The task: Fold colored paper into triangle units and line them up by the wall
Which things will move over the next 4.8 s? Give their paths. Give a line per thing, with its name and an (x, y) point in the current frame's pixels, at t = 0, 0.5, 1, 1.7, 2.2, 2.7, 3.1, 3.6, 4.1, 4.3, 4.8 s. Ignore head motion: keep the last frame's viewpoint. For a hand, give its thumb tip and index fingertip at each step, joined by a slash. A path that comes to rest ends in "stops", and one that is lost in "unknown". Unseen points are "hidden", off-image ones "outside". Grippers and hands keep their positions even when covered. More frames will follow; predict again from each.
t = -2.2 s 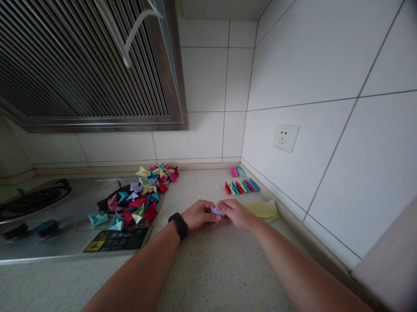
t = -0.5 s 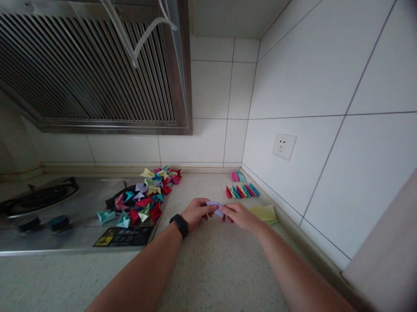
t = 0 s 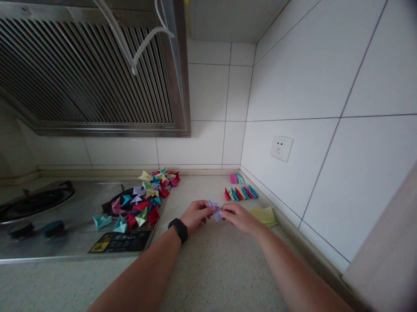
lavender folded paper: (216, 211) (216, 207) (216, 205) (216, 204) (217, 204) (218, 203) (215, 202) (216, 206) (217, 207) (218, 207) (221, 208)
left hand: (216, 208)/(214, 212) (215, 207)/(213, 209) (216, 207)/(215, 208) (216, 209)/(215, 209) (215, 208)/(213, 209) (217, 212)/(216, 210) (218, 213)/(215, 206) (219, 211)/(217, 210) (216, 210)/(216, 212) (217, 212)/(218, 216) (217, 212)/(218, 221)
right hand: (220, 213)/(224, 221) (219, 210)/(219, 210) (219, 209)/(218, 210) (221, 207)/(220, 210) (219, 209)/(218, 209) (221, 207)/(220, 208) (219, 209)/(218, 206) (219, 213)/(219, 208) (221, 209)/(222, 210) (222, 207)/(222, 207) (219, 210)/(221, 212)

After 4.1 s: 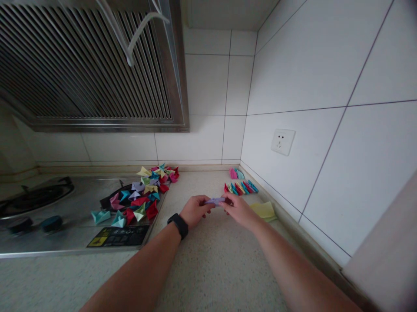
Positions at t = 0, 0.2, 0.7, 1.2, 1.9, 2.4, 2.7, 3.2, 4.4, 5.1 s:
left hand: (215, 205)/(215, 206) (216, 207)/(217, 210) (216, 207)/(217, 215) (215, 205)/(216, 214) (214, 206)/(213, 212) (214, 206)/(213, 213) (214, 206)/(213, 212) (214, 204)/(213, 210) (209, 198)/(209, 204) (203, 192)/(206, 196)
right hand: (220, 204)/(221, 204) (221, 202)/(221, 202) (218, 205)/(220, 207) (218, 203)/(221, 207) (219, 204)/(220, 206) (221, 204)/(221, 206) (224, 201)/(222, 202) (226, 199)/(226, 202) (224, 200)/(224, 204) (226, 196)/(224, 198)

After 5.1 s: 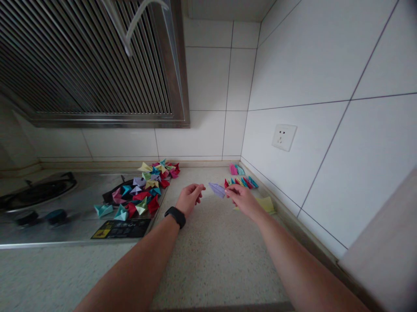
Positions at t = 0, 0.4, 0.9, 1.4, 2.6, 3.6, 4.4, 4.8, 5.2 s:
lavender folded paper: (218, 190) (214, 193) (218, 202) (217, 203) (215, 203) (216, 202) stops
left hand: (204, 186)/(206, 191) (213, 195)/(211, 200) (217, 202)/(214, 205) (219, 203)/(217, 204) (217, 203)/(217, 205) (217, 203)/(220, 200) (218, 205)/(221, 200) (218, 203)/(218, 203) (215, 199)/(215, 197)
right hand: (227, 191)/(225, 193) (221, 197)/(222, 201) (220, 199)/(222, 204) (220, 202)/(220, 204) (219, 203)/(214, 195) (220, 203)/(215, 193) (220, 204)/(215, 190) (221, 202)/(219, 184) (221, 202)/(219, 200)

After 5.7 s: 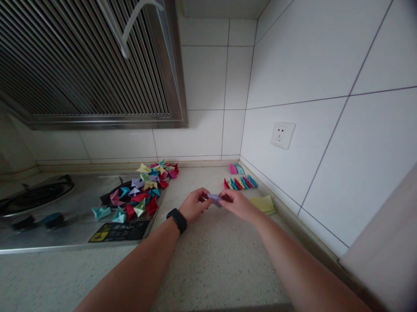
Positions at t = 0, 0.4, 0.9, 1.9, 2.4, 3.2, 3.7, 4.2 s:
left hand: (214, 200)/(211, 198) (218, 205)/(214, 198) (217, 201)/(216, 201) (219, 205)/(218, 208) (218, 208)/(217, 210) (212, 196)/(211, 198) (208, 192)/(208, 196) (208, 192)/(208, 194)

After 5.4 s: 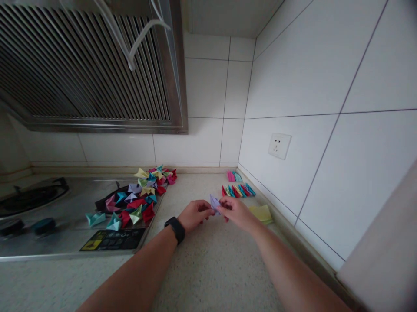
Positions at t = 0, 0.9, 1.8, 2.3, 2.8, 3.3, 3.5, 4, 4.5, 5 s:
lavender folded paper: (215, 205) (208, 195) (199, 185) (205, 188) (222, 177) (224, 175) stops
left hand: (215, 210)/(214, 210) (208, 201)/(205, 197) (199, 191)/(198, 189) (201, 181)/(203, 188) (222, 178)/(222, 179) (226, 182)/(226, 180) (226, 182)/(227, 179) (226, 182)/(227, 179) (227, 182)/(229, 178) (229, 183)/(231, 179)
right hand: (217, 207)/(218, 209) (219, 207)/(222, 190) (210, 223)/(206, 222) (213, 216)/(207, 214) (209, 226)/(203, 224) (209, 224)/(202, 222) (209, 225)/(202, 222) (208, 227)/(204, 225) stops

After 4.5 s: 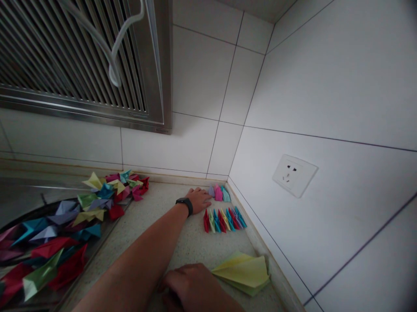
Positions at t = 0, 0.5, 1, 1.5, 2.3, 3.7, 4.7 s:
left hand: (212, 204)/(214, 198) (214, 206)/(217, 199) (212, 193)/(216, 187) (204, 287)/(209, 271) (161, 296)/(182, 265) (153, 279)/(165, 266) (154, 283)/(163, 272)
right hand: (170, 302)/(163, 296) (169, 304)/(164, 297) (170, 299)/(163, 296) (179, 281)/(169, 269) (170, 308)/(167, 293) (185, 287)/(180, 291) (189, 278)/(184, 281)

